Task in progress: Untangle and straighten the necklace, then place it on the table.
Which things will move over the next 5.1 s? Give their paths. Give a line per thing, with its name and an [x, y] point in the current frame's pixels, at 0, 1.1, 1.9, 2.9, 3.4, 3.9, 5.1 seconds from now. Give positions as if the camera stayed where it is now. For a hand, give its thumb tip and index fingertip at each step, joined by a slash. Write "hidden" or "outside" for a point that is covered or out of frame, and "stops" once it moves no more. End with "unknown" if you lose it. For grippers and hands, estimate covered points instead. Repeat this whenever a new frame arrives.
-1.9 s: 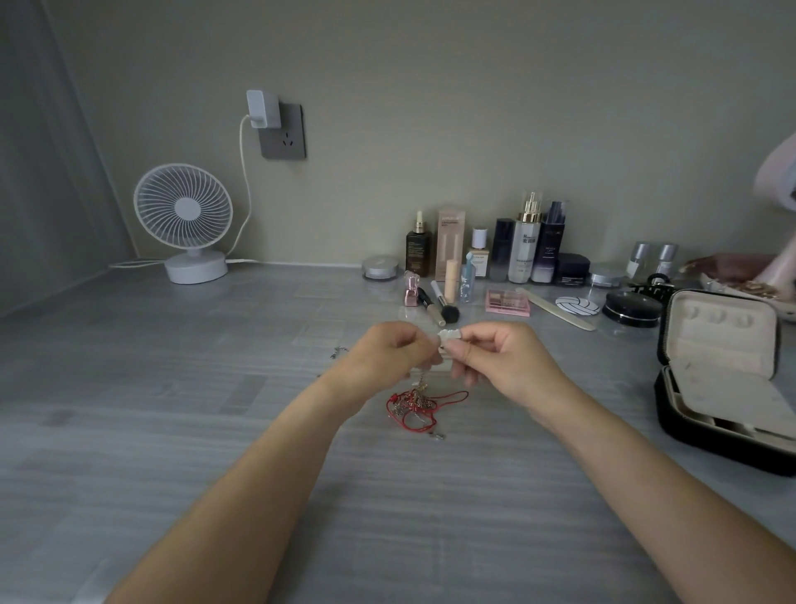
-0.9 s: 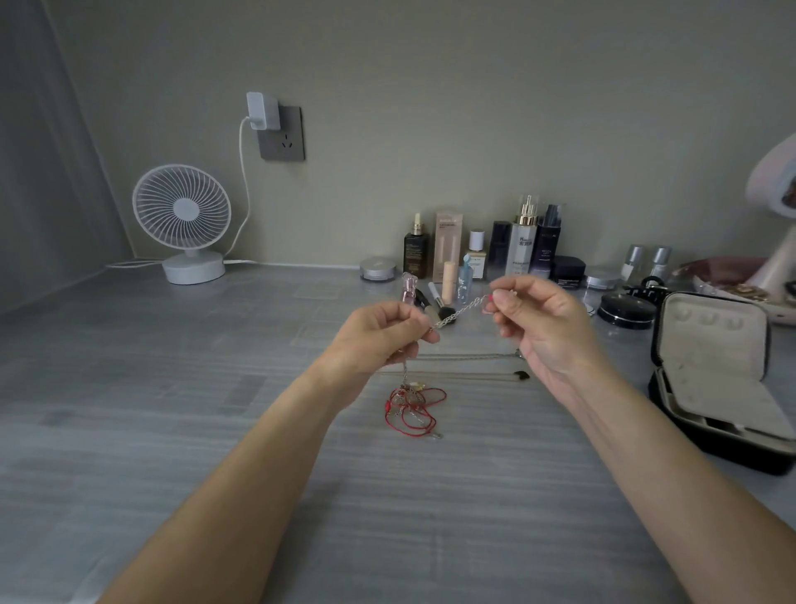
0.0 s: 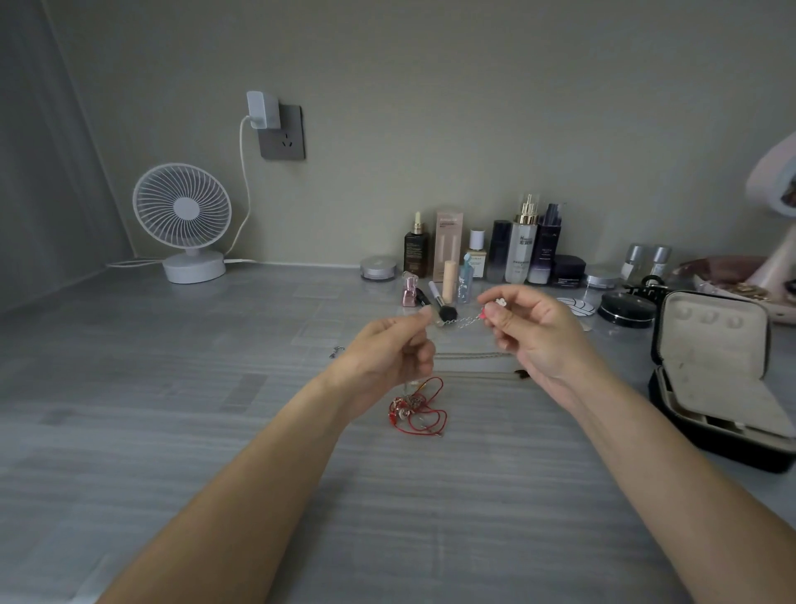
silver necklace with pink pendant: [458, 324] [479, 308] [445, 369] [477, 331] [466, 353] [481, 338] [477, 299]
red rope bracelet: [418, 410] [392, 391] [417, 407] [426, 408] [429, 399] [405, 407] [405, 407]
left hand: [434, 310]/[413, 342] [402, 294]/[381, 332] [443, 329]/[445, 344] [454, 403]/[447, 390] [448, 363]/[434, 384] [440, 374]/[430, 379] [415, 286]/[409, 314]
right hand: [482, 310]/[476, 301] [556, 277]/[564, 263] [441, 370]/[433, 369] [489, 305]/[480, 299] [472, 325]/[470, 329] [483, 312]/[473, 305] [533, 281]/[539, 271]

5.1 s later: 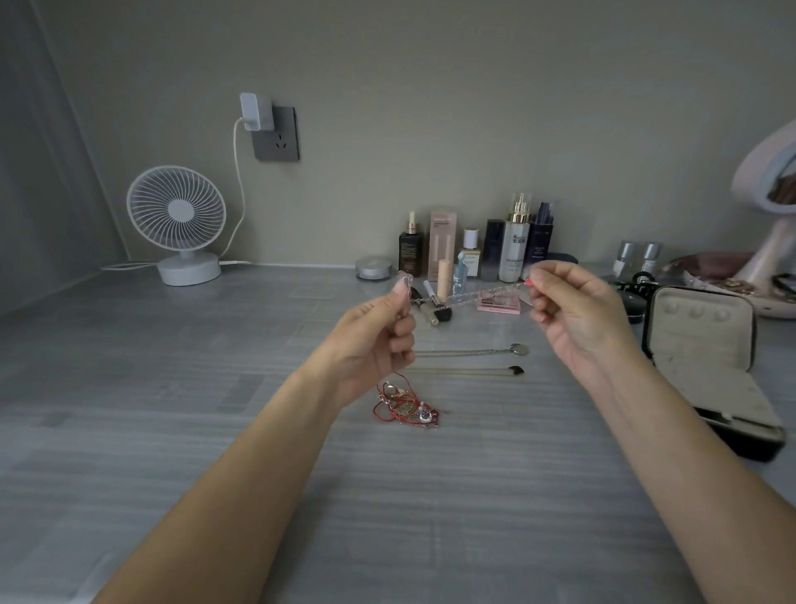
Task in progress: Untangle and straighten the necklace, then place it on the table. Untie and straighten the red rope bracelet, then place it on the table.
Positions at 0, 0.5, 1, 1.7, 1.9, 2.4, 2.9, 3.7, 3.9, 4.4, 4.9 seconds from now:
silver necklace with pink pendant: [470, 296] [446, 279] [467, 309] [409, 279] [413, 280] [394, 243] [411, 315] [421, 335] [418, 336] [417, 339] [424, 338]
left hand: [409, 284]/[403, 312] [357, 262]/[358, 281] [389, 330]/[381, 345] [313, 258]/[316, 267] [322, 261]/[324, 271] [317, 216]/[315, 225] [347, 306]/[334, 319] [336, 334]/[331, 339] [328, 338]/[326, 340] [317, 322]/[323, 322] [360, 330]/[362, 328]
right hand: [525, 278]/[531, 268] [535, 274]/[541, 266] [552, 274]/[557, 267] [507, 288]/[506, 278] [510, 288]/[506, 280] [481, 251]/[479, 247] [485, 309]/[482, 308] [508, 325]/[501, 324] [509, 328]/[502, 332] [513, 328]/[509, 332] [508, 322]/[505, 327]

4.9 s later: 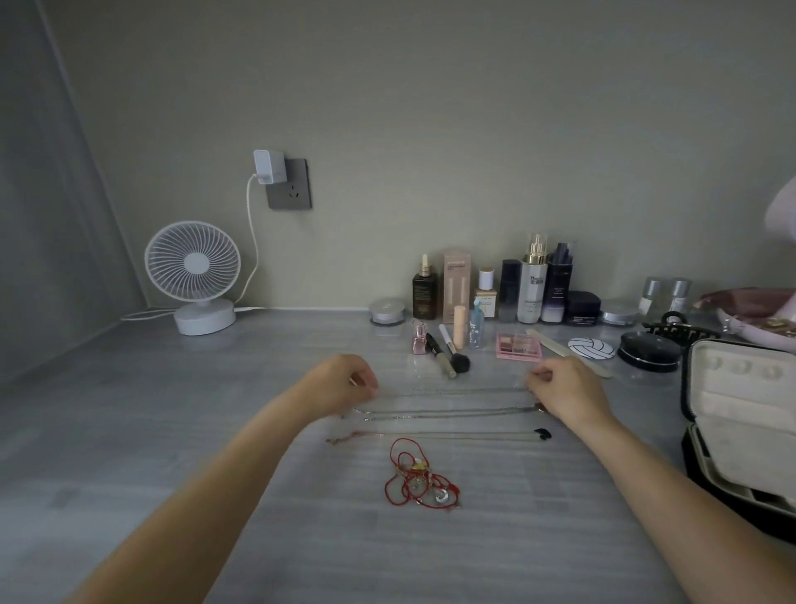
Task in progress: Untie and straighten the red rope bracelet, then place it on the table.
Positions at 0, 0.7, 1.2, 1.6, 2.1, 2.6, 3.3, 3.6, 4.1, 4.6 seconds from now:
silver necklace with pink pendant: [442, 392] [430, 411] stops
red rope bracelet: [417, 479] [419, 492] [412, 474] [416, 474] [423, 482] [420, 482] [413, 495] [417, 503] [415, 504] [408, 507]
thin gold pendant necklace: [419, 471] hidden hidden hidden [423, 476] [421, 471] [425, 471] [442, 431] [458, 418] [465, 420]
left hand: [375, 390]/[376, 387] [417, 469]/[432, 466] [408, 439]/[417, 437] [414, 439]/[425, 435] [436, 441]/[437, 446] [411, 437]/[414, 445] [416, 421]/[422, 432] [434, 413]/[450, 433] [447, 448]/[449, 448] [448, 470]/[443, 465]
right hand: [530, 376]/[527, 380] [435, 473]/[438, 463] [436, 458]/[434, 453] [437, 441]/[430, 446] [436, 432]/[432, 446] [429, 455]/[415, 452] [421, 461]/[418, 456] [444, 418]/[433, 419] [479, 389]/[463, 385] [476, 392]/[461, 377]

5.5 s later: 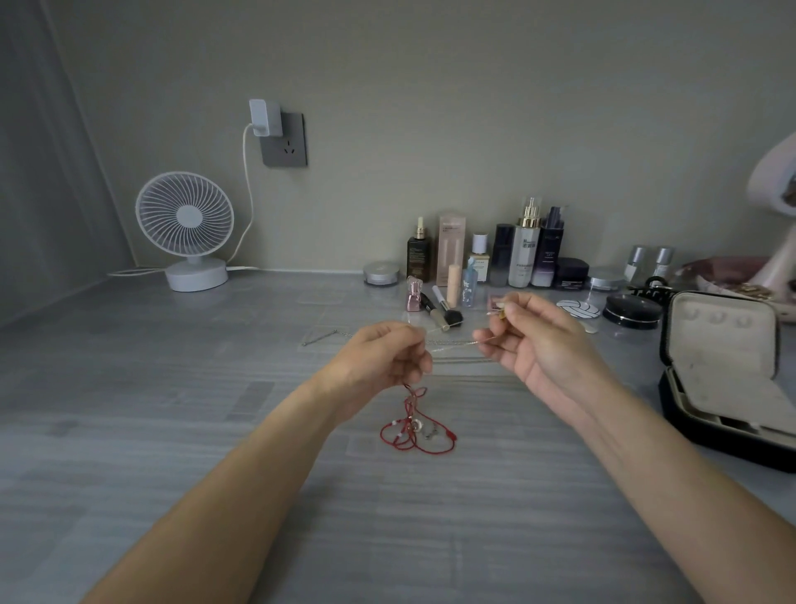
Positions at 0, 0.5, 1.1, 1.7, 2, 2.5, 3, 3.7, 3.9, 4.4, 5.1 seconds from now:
red rope bracelet: [414, 426] [419, 411] [420, 416] [418, 421] [426, 414] [421, 395] [427, 399] [424, 388] [417, 388] [404, 374] [393, 383]
thin gold pendant necklace: [460, 345] [488, 361] [451, 394] [451, 387] [454, 385] [448, 380] [463, 366] [445, 385] [443, 386] [436, 384] [457, 372]
left hand: [426, 332]/[420, 352] [426, 336]/[413, 358] [443, 348]/[445, 372] [450, 398]/[452, 387] [433, 389]/[438, 383] [431, 353]/[442, 357] [443, 374]/[440, 384] [440, 362]/[438, 378] [438, 360]/[433, 373] [415, 338]/[413, 358] [418, 352]/[419, 370]
right hand: [502, 304]/[498, 305] [530, 291]/[532, 291] [471, 393]/[456, 366] [435, 380]/[445, 390] [446, 367]/[448, 376] [446, 372]/[450, 385] [459, 347]/[457, 359] [440, 378]/[438, 381] [435, 378]/[444, 388] [439, 377]/[443, 385] [470, 345]/[472, 358]

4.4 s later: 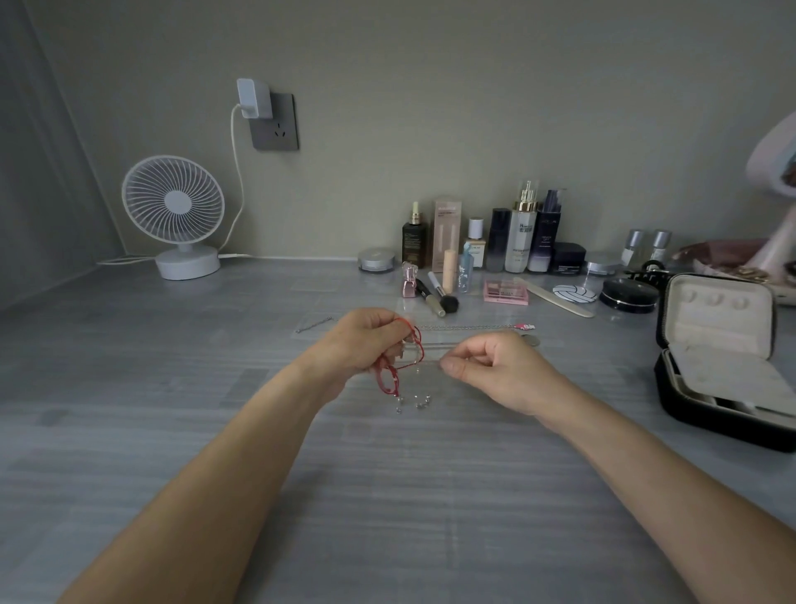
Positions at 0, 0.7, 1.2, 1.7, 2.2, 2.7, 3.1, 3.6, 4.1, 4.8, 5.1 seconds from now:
red rope bracelet: [399, 359] [388, 368] [392, 374] [394, 374] [391, 376] [391, 371] [392, 370] [391, 369] [380, 374] [389, 368] [386, 374]
thin gold pendant necklace: [432, 369] [453, 356] [448, 365] [442, 371] [436, 378] [427, 379] [429, 380] [429, 378] [444, 380] [454, 336] [455, 339]
left hand: [410, 322]/[408, 343] [414, 337]/[414, 354] [423, 348]/[423, 360] [422, 339]/[429, 368] [424, 333]/[433, 356] [417, 327]/[429, 345] [420, 328]/[431, 345] [420, 327]/[432, 345] [407, 341]/[415, 354] [401, 351]/[403, 361] [391, 356]/[394, 368]
right hand: [434, 362]/[439, 369] [466, 329]/[468, 342] [460, 335]/[457, 346] [458, 358]/[460, 369] [436, 379]/[439, 381] [417, 411]/[416, 408] [421, 397]/[421, 382] [411, 401]/[420, 386] [435, 372]/[444, 380] [490, 305]/[475, 309] [496, 295]/[477, 289]

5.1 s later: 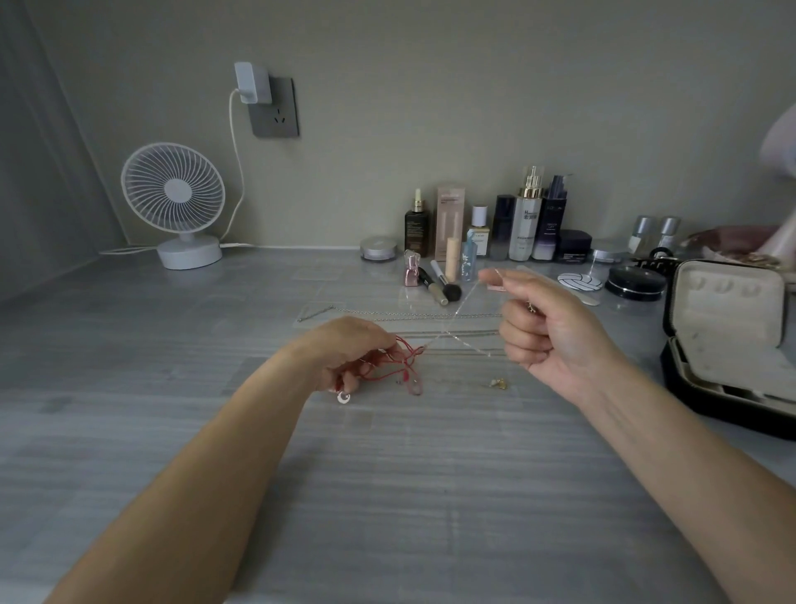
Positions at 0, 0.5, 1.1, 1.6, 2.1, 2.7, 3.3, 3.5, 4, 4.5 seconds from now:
red rope bracelet: [388, 362] [379, 375] [418, 381] [423, 385] [423, 390] [416, 417] stops
thin gold pendant necklace: [458, 326] [465, 322] [469, 325] [474, 359] [485, 336] [481, 343] [479, 350] [481, 377] [473, 395] [466, 384]
left hand: [393, 344]/[396, 356] [372, 359]/[352, 372] [443, 341]/[453, 356] [443, 359]/[455, 371] [419, 375]/[418, 385] [481, 386]/[487, 377] [440, 283]/[469, 296] [447, 304]/[462, 309] [429, 314]/[443, 324] [417, 344]/[413, 350]
right hand: [499, 281]/[479, 276] [515, 284]/[514, 303] [488, 293]/[504, 321] [465, 323]/[468, 340] [523, 277]/[507, 283] [516, 276]/[493, 280] [492, 309]/[488, 328] [484, 354]/[490, 372] [494, 414]/[491, 392] [477, 387]/[488, 392]

